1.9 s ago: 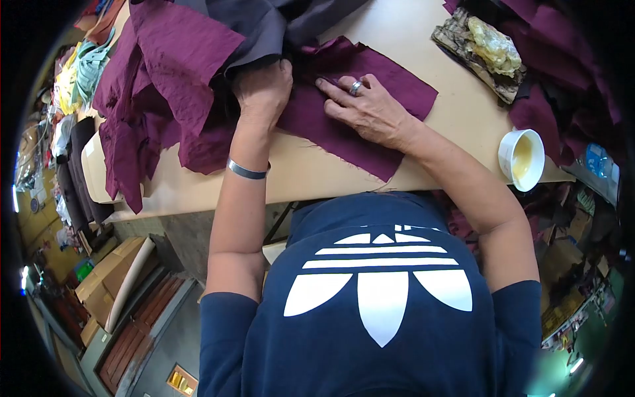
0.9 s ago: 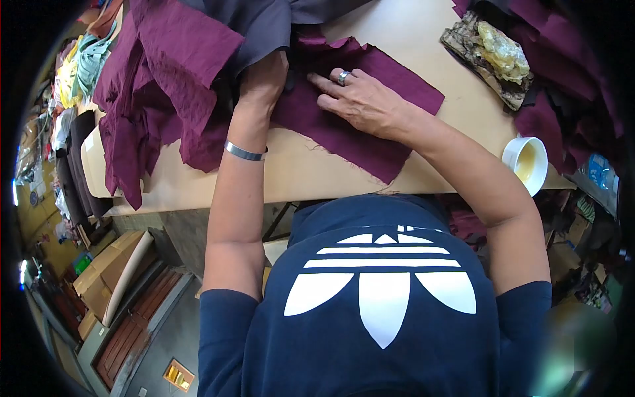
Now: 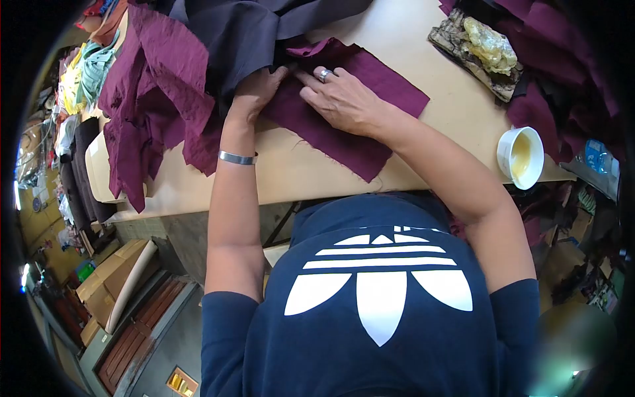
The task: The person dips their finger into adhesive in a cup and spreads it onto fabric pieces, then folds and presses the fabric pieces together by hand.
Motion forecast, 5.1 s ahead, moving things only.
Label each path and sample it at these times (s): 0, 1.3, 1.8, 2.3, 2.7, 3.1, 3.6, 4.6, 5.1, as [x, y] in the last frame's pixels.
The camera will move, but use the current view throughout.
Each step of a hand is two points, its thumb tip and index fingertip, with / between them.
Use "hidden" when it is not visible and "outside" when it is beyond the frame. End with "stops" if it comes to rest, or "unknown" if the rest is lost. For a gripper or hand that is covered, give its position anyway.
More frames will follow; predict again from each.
maroon zippered fabric piece with dark lining: [260, 58] [283, 60] [289, 101] [292, 104] [289, 112] [288, 121] [261, 151] [223, 39] [104, 40]
left hand: [294, 71]/[273, 66] [299, 155]/[282, 122] [282, 129]/[284, 145] [290, 166]/[293, 162] [295, 175]/[293, 149] [203, 165]/[176, 149] [135, 182]/[144, 168] [142, 126]/[129, 119] unknown
right hand: [316, 102]/[313, 93] [388, 76]/[379, 33] [368, 28]/[361, 13] [365, 38]/[358, 17] [439, 32]/[431, 2] [439, 103]/[432, 35] [324, 126]/[294, 82] [369, 29]/outside unknown

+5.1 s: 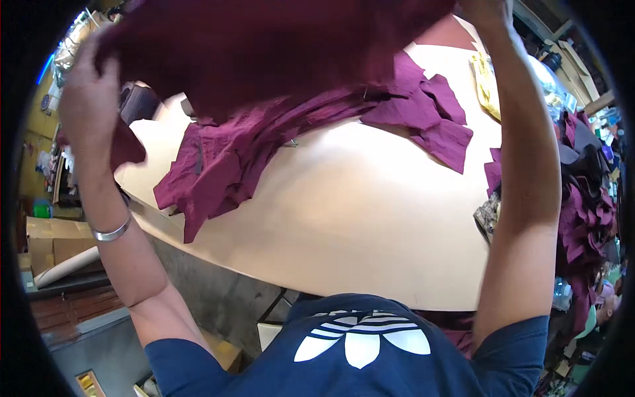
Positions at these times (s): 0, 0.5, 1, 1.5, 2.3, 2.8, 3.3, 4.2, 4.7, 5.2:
maroon zippered fabric piece with dark lining: [273, 50] [287, 99] [297, 78] stops
maroon fabric piece with dark lining: hidden hidden hidden [598, 184] [585, 167] [588, 168] [593, 155] [484, 197] [376, 221] [376, 221]
left hand: [111, 58]/[111, 35] [243, 162]/[240, 134] [253, 122]/[240, 96] [271, 98]/[260, 88] [397, 235]/[401, 216] [396, 236]/[401, 217] [398, 235]/[402, 217] [387, 272]/[390, 250] [272, 269]/[264, 260] [426, 280]/[428, 279]
right hand: outside [371, 87]/[354, 71] [382, 187]/[379, 169] [448, 258]/[452, 252] [607, 199]/[607, 193] [613, 184]/[612, 173] unknown

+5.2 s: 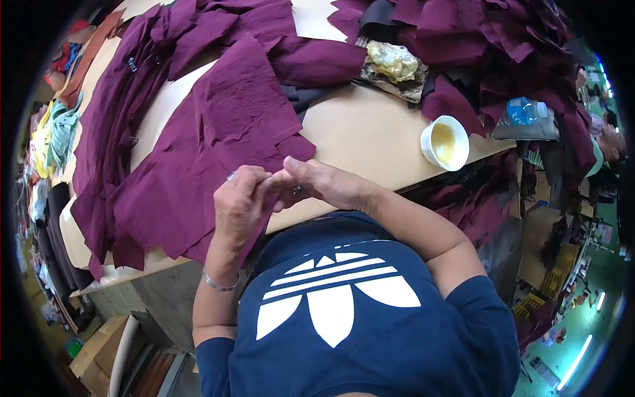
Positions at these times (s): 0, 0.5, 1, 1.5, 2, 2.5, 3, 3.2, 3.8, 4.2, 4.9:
maroon fabric piece with dark lining: [226, 144] [226, 144] [220, 153] [201, 157] [200, 151] [196, 143] [183, 173] [193, 155] [193, 166] [193, 162] [205, 163]
left hand: [269, 179]/[265, 176] [261, 163]/[262, 168] [287, 206]/[278, 181] [87, 210]/[88, 195] [85, 98]/[84, 88] [165, 178]/[174, 162] [280, 161]/[276, 132] [206, 166]/[206, 139] [262, 172]/[280, 146] [257, 174]/[274, 144] [267, 176]/[283, 147]
right hand: [287, 153]/[262, 194] [292, 172]/[287, 167] [294, 71]/[280, 57] [335, 83]/[306, 85] [347, 96]/[309, 96] [343, 98]/[319, 102] [360, 90]/[316, 92] [319, 67]/[278, 67] [349, 101]/[323, 88] [347, 132]/[329, 109] [430, 168]/[439, 148]

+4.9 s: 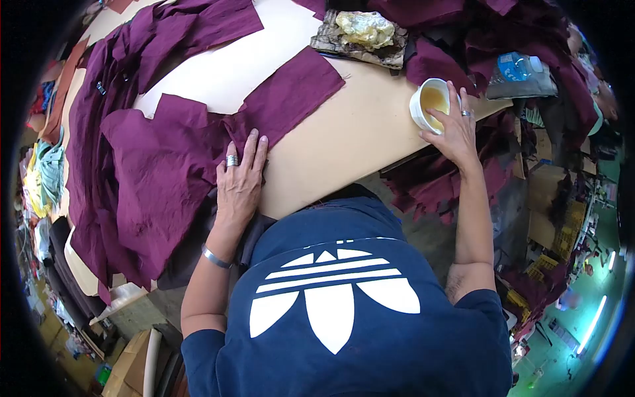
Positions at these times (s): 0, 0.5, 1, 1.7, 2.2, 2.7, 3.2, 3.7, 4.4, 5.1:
right hand: [423, 136]/[431, 114] [446, 133]/[462, 113] [418, 131]/[430, 106] [428, 137]/[436, 103] [444, 130]/[450, 112] [465, 132]/[459, 116] [358, 103]/[333, 85] [341, 99]/[338, 84] [353, 91]/[337, 74] [340, 104]/[320, 86]

